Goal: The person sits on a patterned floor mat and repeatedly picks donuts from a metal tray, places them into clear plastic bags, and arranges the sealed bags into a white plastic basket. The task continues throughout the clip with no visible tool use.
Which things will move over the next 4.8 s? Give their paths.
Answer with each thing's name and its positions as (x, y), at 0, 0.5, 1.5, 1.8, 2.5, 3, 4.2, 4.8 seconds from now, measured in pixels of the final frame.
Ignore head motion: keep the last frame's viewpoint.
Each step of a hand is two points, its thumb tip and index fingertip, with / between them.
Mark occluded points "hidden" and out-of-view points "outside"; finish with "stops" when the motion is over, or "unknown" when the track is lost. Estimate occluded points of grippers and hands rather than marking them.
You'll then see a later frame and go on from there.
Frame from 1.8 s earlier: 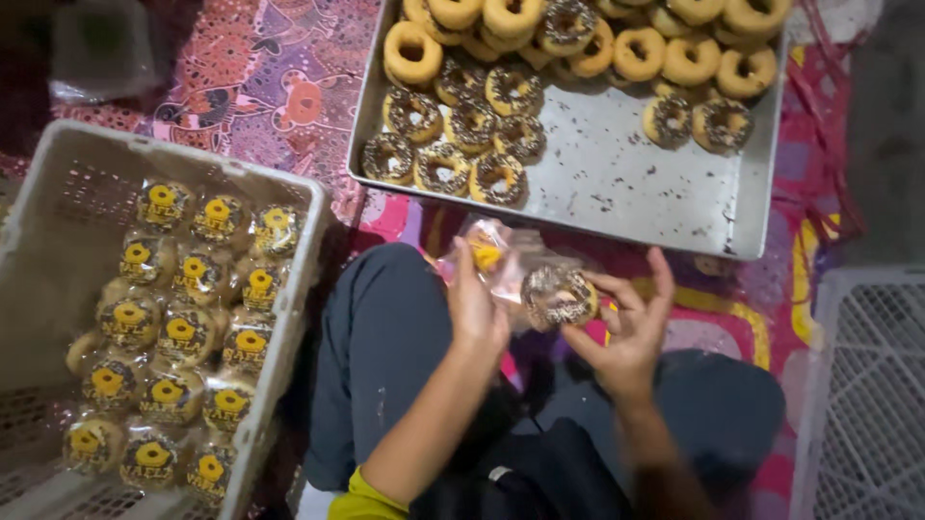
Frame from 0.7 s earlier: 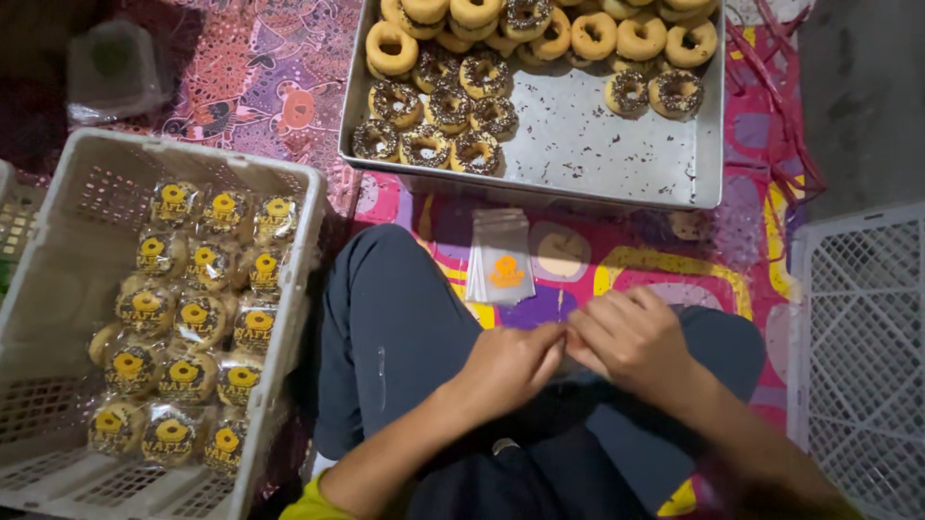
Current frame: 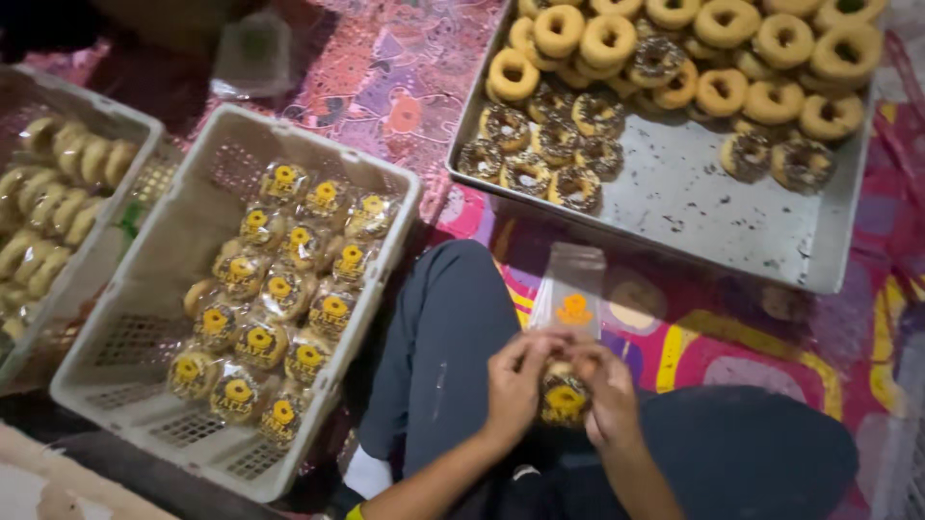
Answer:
chocolate sprinkle donut: (562, 394) (454, 338) (627, 299) stops
chocolate sprinkle donut: (574, 189) (574, 189) (574, 189) (574, 189) (569, 164) (577, 280) (597, 393) (543, 348)
clear bag with yellow logo: (562, 391) (453, 335) (625, 299) stops
clear bag with yellow logo: (572, 296) (572, 296) (563, 301) (556, 275) (498, 243) (562, 262) (605, 391) (545, 345)
left hand: (546, 335)/(563, 336) (446, 360)/(440, 346) (539, 306)/(536, 277) (524, 265)/(532, 264) (466, 230)/(491, 219) (529, 241)/(556, 236) (593, 374)/(601, 361) (515, 310)/(528, 311)
right hand: (585, 349)/(571, 337) (490, 342)/(491, 333) (561, 259)/(567, 258) (562, 334)/(552, 296) (576, 195)/(605, 124) (588, 320)/(679, 259) (703, 390)/(717, 365) (562, 315)/(549, 308)

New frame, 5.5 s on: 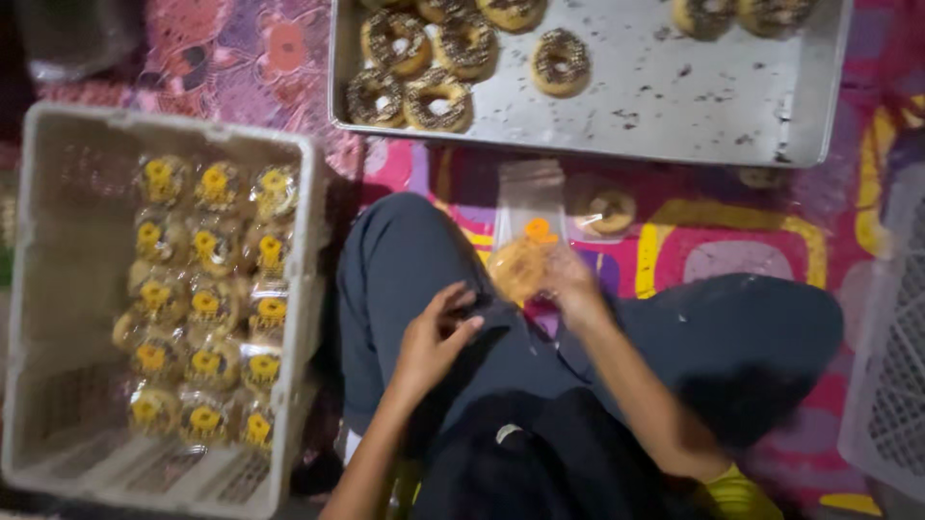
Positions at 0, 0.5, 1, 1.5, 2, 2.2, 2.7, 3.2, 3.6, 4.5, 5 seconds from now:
chocolate sprinkle donut: (522, 269) (630, 210) stops
chocolate sprinkle donut: (775, 10) (775, 10) (775, 10) (783, 8) (607, 257) (595, 260) (585, 246) (581, 350) (578, 425) (462, 323) (636, 234)
clear bag with yellow logo: (522, 269) (627, 210) stops
clear bag with yellow logo: (532, 209) (545, 233) (521, 225) (462, 224) (552, 207) (574, 247) (581, 252) (618, 377) (582, 425) (466, 321) (636, 234)
left hand: (473, 318)/(463, 290) (529, 252)/(517, 196) (490, 200)/(509, 198) (435, 191)/(470, 187) (508, 187)/(542, 169) (558, 221)/(574, 197) (599, 267)/(582, 228) (608, 357)/(614, 344) (580, 402)/(592, 401) (454, 348)/(451, 333) (635, 209)/(608, 208)
right hand: (546, 267)/(551, 245) (526, 204)/(528, 194) (534, 279)/(518, 235) (747, 48)/outside (606, 281)/(759, 214) (598, 300)/(742, 225) (640, 303)/(658, 278) (643, 341)/(649, 322) (603, 399)/(590, 338) (500, 325)/(501, 313) (639, 214)/(636, 219)

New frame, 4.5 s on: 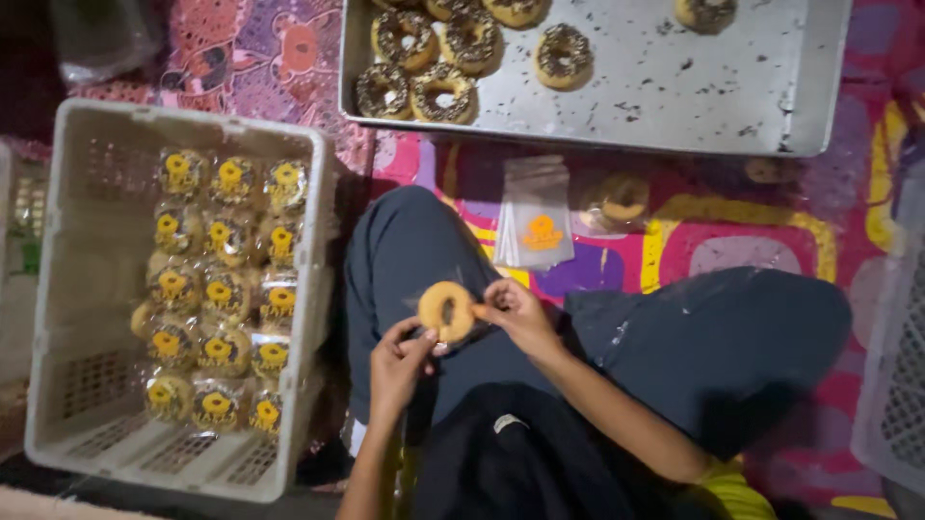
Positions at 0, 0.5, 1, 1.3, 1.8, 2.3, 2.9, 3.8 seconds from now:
chocolate sprinkle donut: hidden hidden (541, 308) (421, 304) (274, 233) (166, 180) (154, 184) (145, 181)
chocolate sprinkle donut: (623, 198) (623, 198) (538, 316) (422, 324) (287, 252) (190, 201) (194, 187) (194, 187)
chocolate sprinkle donut: (447, 311) (614, 213) (538, 325) (431, 338) (264, 201) (247, 191) stops
clear bag with yellow logo: hidden hidden (541, 308) (421, 304) (274, 233) (166, 180) (154, 184) (145, 181)
clear bag with yellow logo: (620, 199) (620, 199) (538, 316) (423, 323) (288, 252) (190, 201) (194, 187) (194, 187)
clear bag with yellow logo: (449, 308) (614, 213) (538, 325) (432, 338) (265, 201) (247, 191) stops
clear bag with yellow logo: (539, 218) (539, 218) (539, 218) (539, 218) (539, 218) (539, 218) (539, 218) (510, 214)
left hand: (437, 333)/(435, 320) (609, 188)/(585, 190) (529, 334)/(542, 247) (404, 343)/(390, 256) (271, 198)/(222, 181) (173, 187)/(159, 183) (166, 180)/(119, 171) (498, 225)/(476, 179)
right hand: (483, 309)/(484, 298) (614, 192)/(613, 199) (557, 264)/(536, 270) (520, 297)/(488, 315) (561, 294)/(534, 300) (564, 287)/(543, 293) (566, 291)/(545, 297) (483, 192)/(494, 191)

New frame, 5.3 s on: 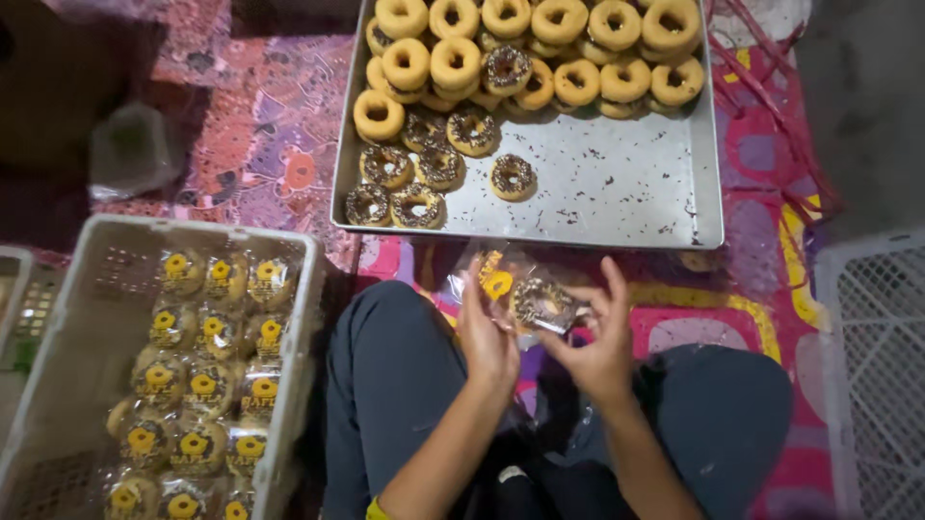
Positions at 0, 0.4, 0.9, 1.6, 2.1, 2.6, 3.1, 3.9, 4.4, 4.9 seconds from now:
chocolate sprinkle donut: (542, 305) (555, 308) (556, 381) (560, 455) (505, 423) (455, 394) (402, 381) (579, 294) stops
clear bag with yellow logo: (499, 283) (538, 299) (558, 370) (564, 442) (561, 468) (453, 389) (402, 380) (577, 294) stops
clear bag with yellow logo: hidden hidden (511, 312) (511, 312) (511, 312) (511, 312) (511, 312) (516, 315) (472, 291) (416, 267)
left hand: (471, 277)/(494, 260) (533, 292)/(554, 277) (549, 351)/(558, 343) (563, 407)/(570, 395) (569, 449)/(577, 451) (414, 373)/(425, 364) (402, 406)/(398, 395) (504, 334)/(490, 291) (456, 287)/(484, 286) (393, 258)/(420, 236)
right hand: (534, 333)/(601, 258) (560, 353)/(648, 288) (602, 339)/(597, 325) (599, 410)/(601, 390) (617, 414)/(612, 353) (471, 347)/(460, 345) (440, 373)/(442, 363) (497, 290)/(507, 278) (495, 373)/(479, 321) (506, 221)/(541, 123)

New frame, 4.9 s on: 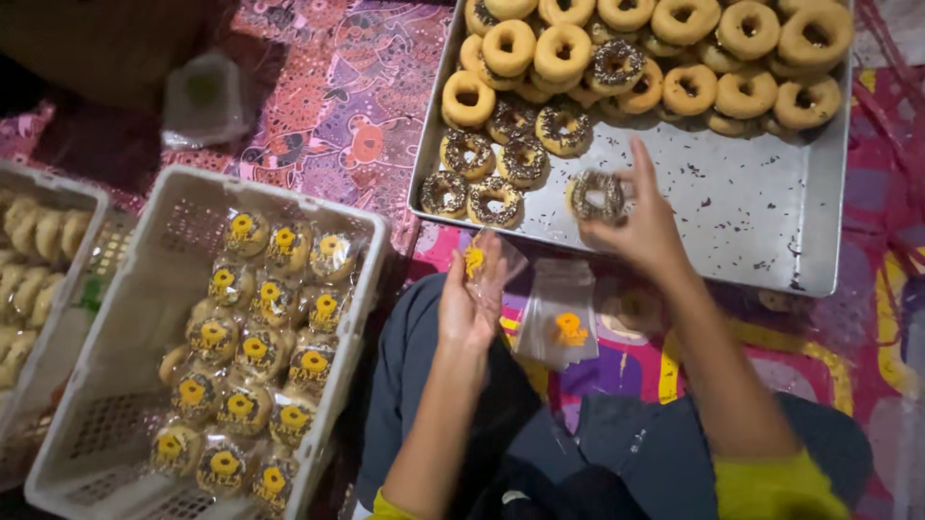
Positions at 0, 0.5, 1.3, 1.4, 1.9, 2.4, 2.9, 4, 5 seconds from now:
chocolate sprinkle donut: (597, 198) (584, 320) (591, 393) (592, 402) (596, 448) (459, 351) (533, 410) (645, 324) (645, 324)
chocolate sprinkle donut: (562, 127) (562, 127) (562, 127) (562, 127) (562, 127) (562, 127) (562, 127) (562, 127) (591, 314)
clear bag with yellow logo: (484, 269) (566, 325) (611, 465) (622, 471) (592, 457) (459, 359) (531, 412) (642, 326) (642, 326)
clear bag with yellow logo: (562, 315) (562, 315) (562, 315) (562, 315) (562, 315) (562, 315) (562, 315) (564, 334) (511, 284)
left hand: (452, 252)/(482, 233) (568, 303)/(577, 291) (603, 413)/(608, 403) (607, 433)/(610, 421) (574, 421)/(603, 414) (440, 386)/(439, 380) (504, 440)/(500, 409) (540, 299)/(512, 276) (480, 267)/(504, 252)
right hand: (578, 234)/(636, 137) (578, 355)/(648, 286) (623, 419)/(622, 396) (636, 405)/(643, 386) (585, 461)/(573, 421) (500, 358)/(494, 353) (553, 405)/(551, 385) (548, 335)/(550, 294) (600, 339)/(686, 258)

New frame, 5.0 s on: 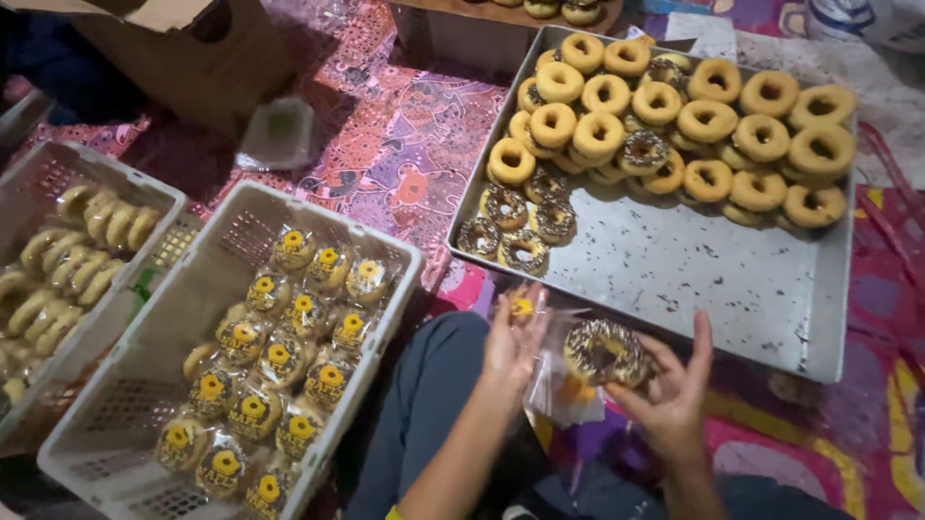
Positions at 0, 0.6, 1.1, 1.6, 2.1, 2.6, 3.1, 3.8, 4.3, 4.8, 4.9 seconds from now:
chocolate sprinkle donut: hidden hidden hidden hidden hidden hidden hidden hidden hidden (603, 389) (531, 441)
chocolate sprinkle donut: (653, 381) (653, 381) (653, 381) (653, 381) (653, 381) (653, 381) (653, 381) (653, 381) (637, 382) (602, 375) (524, 419)
chocolate sprinkle donut: (604, 352) (616, 403) (599, 401) (607, 447) (584, 502) (572, 486) (465, 417) (426, 431) (341, 333) (332, 339) (332, 339)
clear bag with yellow logo: hidden hidden hidden hidden hidden hidden hidden hidden hidden (603, 389) (531, 441)
clear bag with yellow logo: (650, 382) (650, 382) (650, 382) (650, 382) (650, 382) (650, 382) (650, 382) (650, 382) (631, 386) (602, 375) (525, 418)
clear bag with yellow logo: (530, 318) (595, 391) (584, 394) (601, 444) (583, 504) (572, 484) (465, 418) (423, 430) (341, 334) (332, 339) (332, 339)
left hand: (503, 298)/(527, 289) (562, 336)/(593, 333) (591, 360)/(602, 353) (588, 398)/(581, 381) (575, 457)/(586, 455) (574, 456)/(597, 452) (447, 438)/(446, 437) (416, 432)/(400, 389) (343, 329)/(319, 315) (440, 391)/(460, 384) (453, 404)/(488, 406)
right hand: (611, 377)/(699, 312) (615, 431)/(716, 382) (606, 422)/(696, 374) (634, 413)/(634, 395) (689, 442)/(700, 432) (574, 482)/(568, 443) (503, 425)/(500, 418) (486, 474)/(494, 426) (624, 372)/(629, 371) (589, 402)/(610, 367) (544, 454)/(549, 417)

